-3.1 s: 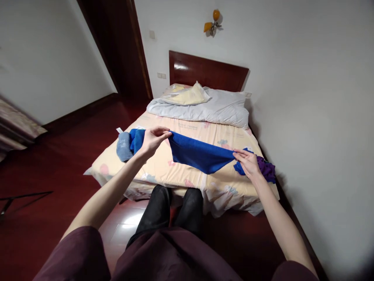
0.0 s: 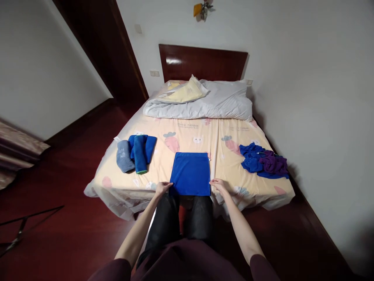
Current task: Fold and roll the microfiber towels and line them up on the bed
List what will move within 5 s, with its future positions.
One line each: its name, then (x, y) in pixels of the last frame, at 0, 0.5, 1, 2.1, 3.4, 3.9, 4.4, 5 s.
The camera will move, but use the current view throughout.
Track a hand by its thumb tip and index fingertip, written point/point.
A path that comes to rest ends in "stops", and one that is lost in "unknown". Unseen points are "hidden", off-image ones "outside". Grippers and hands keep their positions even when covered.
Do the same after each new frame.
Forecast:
blue microfiber towel: (191, 174) (190, 173) (190, 173) (190, 169) (190, 165) (189, 166) stops
left hand: (174, 183)/(171, 185) (176, 161)/(175, 162) (176, 154)/(177, 155) (179, 147)/(179, 146) (183, 172)/(181, 164) (178, 180)/(177, 172) (169, 189)/(168, 186) (172, 184)/(168, 183)
right hand: (208, 183)/(212, 183) (205, 160)/(209, 160) (204, 154)/(207, 154) (204, 149)/(203, 148) (198, 171)/(200, 164) (199, 177)/(202, 170) (214, 187)/(213, 187) (207, 183)/(211, 185)

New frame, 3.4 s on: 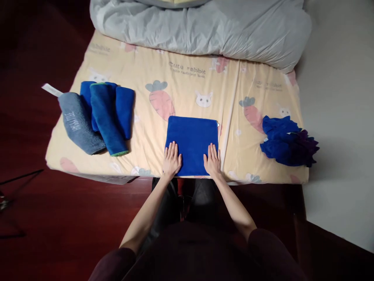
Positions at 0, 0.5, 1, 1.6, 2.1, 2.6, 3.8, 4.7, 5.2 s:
blue microfiber towel: (192, 146) (191, 147) (192, 151) (192, 151) (193, 152) stops
left hand: (182, 156)/(178, 144) (176, 168)/(174, 155) (165, 179)/(163, 173) (167, 173)/(162, 170) (166, 175)/(164, 171) (166, 179)/(165, 172) (164, 165)/(164, 165) stops
right hand: (203, 155)/(207, 145) (205, 164)/(209, 153) (224, 179)/(221, 176) (215, 173)/(218, 172) (216, 173)/(217, 177) (215, 180)/(215, 177) (215, 168)/(216, 169) stops

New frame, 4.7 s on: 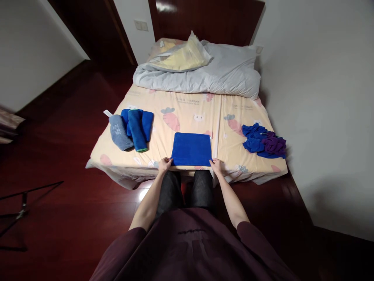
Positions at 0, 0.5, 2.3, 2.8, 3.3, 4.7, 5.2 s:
blue microfiber towel: (192, 150) (191, 150) (192, 154) (192, 156) (192, 155) (192, 156) (192, 158)
left hand: (172, 159)/(171, 161) (172, 159)/(170, 159) (172, 159)/(171, 160) (172, 160)/(171, 162) (177, 163)/(179, 159) (174, 159)/(173, 157) (173, 161)/(171, 164)

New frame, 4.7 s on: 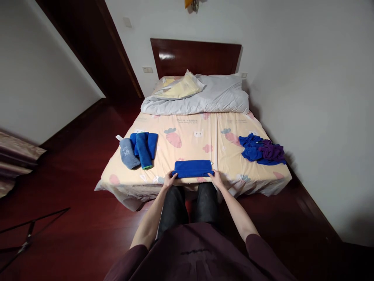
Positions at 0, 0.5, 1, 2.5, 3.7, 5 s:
left hand: (177, 173)/(176, 172) (176, 176)/(174, 178) (175, 175)/(172, 174) (176, 180)/(178, 176) (176, 174)/(174, 175) (181, 164)/(180, 165)
right hand: (208, 174)/(209, 172) (209, 172)/(214, 176) (209, 172)/(213, 175) (212, 177)/(209, 173) (208, 172)/(211, 173) (202, 177)/(201, 169)

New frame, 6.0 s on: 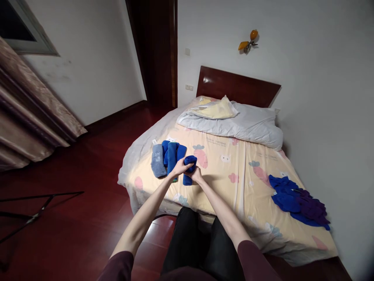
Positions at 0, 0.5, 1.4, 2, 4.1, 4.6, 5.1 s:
purple microfiber towel: (312, 208) (312, 208) (312, 208) (312, 208) hidden (336, 191) (238, 249)
left hand: (194, 165)/(193, 160) (193, 169)/(190, 162) (192, 173)/(184, 154) (197, 183)/(196, 174) unknown

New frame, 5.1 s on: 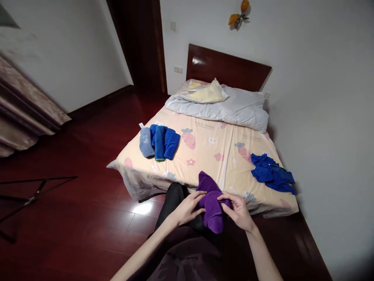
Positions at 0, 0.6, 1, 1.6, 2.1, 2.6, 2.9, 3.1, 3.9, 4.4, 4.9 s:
purple microfiber towel: (211, 202) (199, 193) (198, 188) (198, 184) (220, 200) (205, 204) (190, 192) (190, 187) (181, 186) (123, 180) (143, 177)
left hand: (206, 209)/(211, 197) (187, 194)/(194, 193) (186, 184)/(186, 180) (171, 164)/(169, 172) (202, 199)/(208, 182) (199, 187)/(203, 188) (173, 177)/(181, 175) (175, 176)/(183, 175) (159, 173)/(159, 171) unknown
right hand: (221, 203)/(217, 200) (213, 198)/(214, 193) (225, 182)/(224, 183) (226, 187)/(224, 186) (204, 192)/(203, 191) (185, 211)/(191, 193) (188, 193)/(186, 193) (183, 198)/(183, 190) (182, 209)/(188, 203) (188, 223)/(185, 223) (223, 193)/(224, 194)

